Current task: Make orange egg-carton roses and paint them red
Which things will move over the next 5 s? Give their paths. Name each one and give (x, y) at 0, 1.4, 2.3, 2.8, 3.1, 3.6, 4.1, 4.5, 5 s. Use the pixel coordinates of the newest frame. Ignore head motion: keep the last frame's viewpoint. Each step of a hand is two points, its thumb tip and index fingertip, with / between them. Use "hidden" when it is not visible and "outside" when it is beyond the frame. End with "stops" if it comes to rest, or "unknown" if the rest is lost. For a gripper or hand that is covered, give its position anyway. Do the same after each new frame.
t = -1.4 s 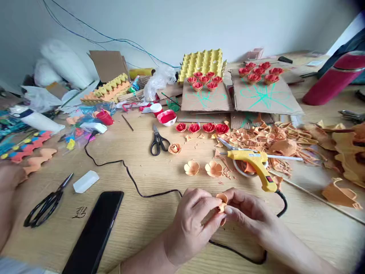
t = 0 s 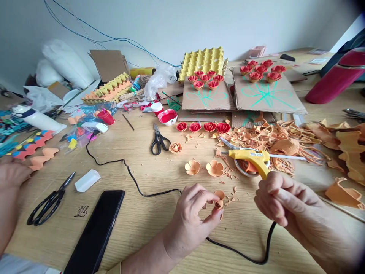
partly assembled orange egg-carton rose: (219, 202) (223, 207) stops
left hand: (215, 205)/(218, 206) (220, 210)/(225, 212) (223, 212)/(226, 214) (220, 210)/(224, 198) (219, 213)/(219, 188) (221, 215)/(221, 190) (189, 190)/(174, 174) (196, 184)/(186, 159) (206, 187)/(198, 189)
right hand: (276, 188)/(273, 201) (229, 207)/(219, 202) (226, 208)/(219, 214) (226, 208)/(218, 211) (226, 208)/(218, 212) (226, 207)/(218, 213) (224, 206)/(217, 205) stops

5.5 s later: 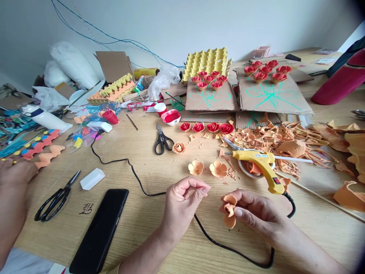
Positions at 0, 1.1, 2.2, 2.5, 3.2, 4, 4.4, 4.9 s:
left hand: (211, 186)/(207, 191) (219, 195)/(212, 204) (203, 180)/(216, 183) (207, 182)/(216, 185) (198, 184)/(217, 184) (239, 226)/(231, 209) (233, 219)/(232, 212) (236, 220)/(232, 206)

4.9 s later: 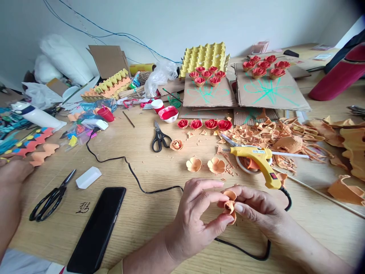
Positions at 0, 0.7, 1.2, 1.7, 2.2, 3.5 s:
partly assembled orange egg-carton rose: (229, 205) (229, 206) (229, 206) (232, 214) (221, 201) (209, 182)
left hand: (234, 215)/(230, 202) (235, 217)/(231, 202) (234, 216)/(231, 206) (232, 216)/(237, 210) (221, 203)/(227, 200) (213, 182)/(208, 181)
right hand: (231, 203)/(223, 205) (231, 204)/(220, 202) (232, 203)/(223, 202) (234, 203)/(228, 209) (236, 201)/(225, 198) (274, 174)/(265, 175)

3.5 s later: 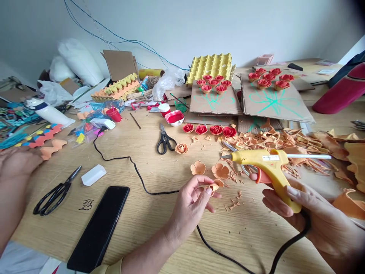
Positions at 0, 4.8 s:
partly assembled orange egg-carton rose: (213, 186) (201, 180)
yellow hot glue gun: (269, 164) (259, 184)
left hand: (218, 187)/(212, 186) (206, 187)/(203, 179)
right hand: (280, 182)/(270, 184) (268, 199)/(256, 199)

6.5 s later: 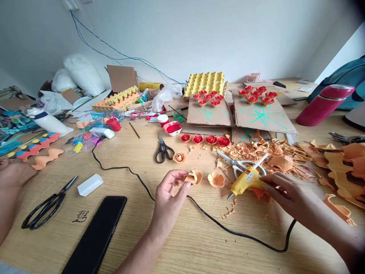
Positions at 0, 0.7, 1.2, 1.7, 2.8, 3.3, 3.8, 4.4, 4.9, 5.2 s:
partly assembled orange egg-carton rose: (190, 178) (224, 208) (208, 195) (216, 205) (226, 211) (226, 214) (225, 216) (224, 222) stops
left hand: (190, 181)/(188, 176) (218, 208)/(220, 206) (205, 197)/(205, 194) (207, 207)/(214, 206) (218, 214)/(222, 213) (224, 218)/(226, 216) (223, 218)/(226, 217) (221, 225)/(225, 222) (221, 226)/(223, 228) (220, 227)/(223, 225)
right hand: (260, 185)/(258, 183) (233, 230)/(214, 205) unknown

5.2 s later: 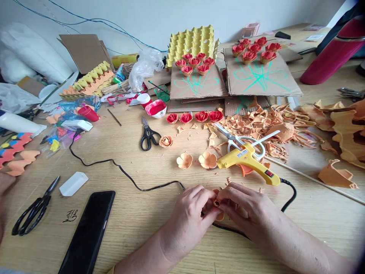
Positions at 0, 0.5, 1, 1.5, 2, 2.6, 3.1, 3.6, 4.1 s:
left hand: (213, 207)/(216, 206) (214, 207)/(216, 206) (214, 206)/(215, 210) (216, 207)/(217, 208) (215, 206)/(218, 207) (216, 203)/(221, 204) (218, 206)/(224, 206) (218, 207)/(225, 207) (218, 205)/(222, 203)
right hand: (220, 199)/(222, 211) (221, 200)/(222, 210) (220, 199)/(226, 209) (221, 202)/(225, 210) (221, 200)/(225, 208) (223, 201)/(218, 202) (223, 203)/(216, 205) (223, 204)/(214, 205) (223, 203)/(214, 203)

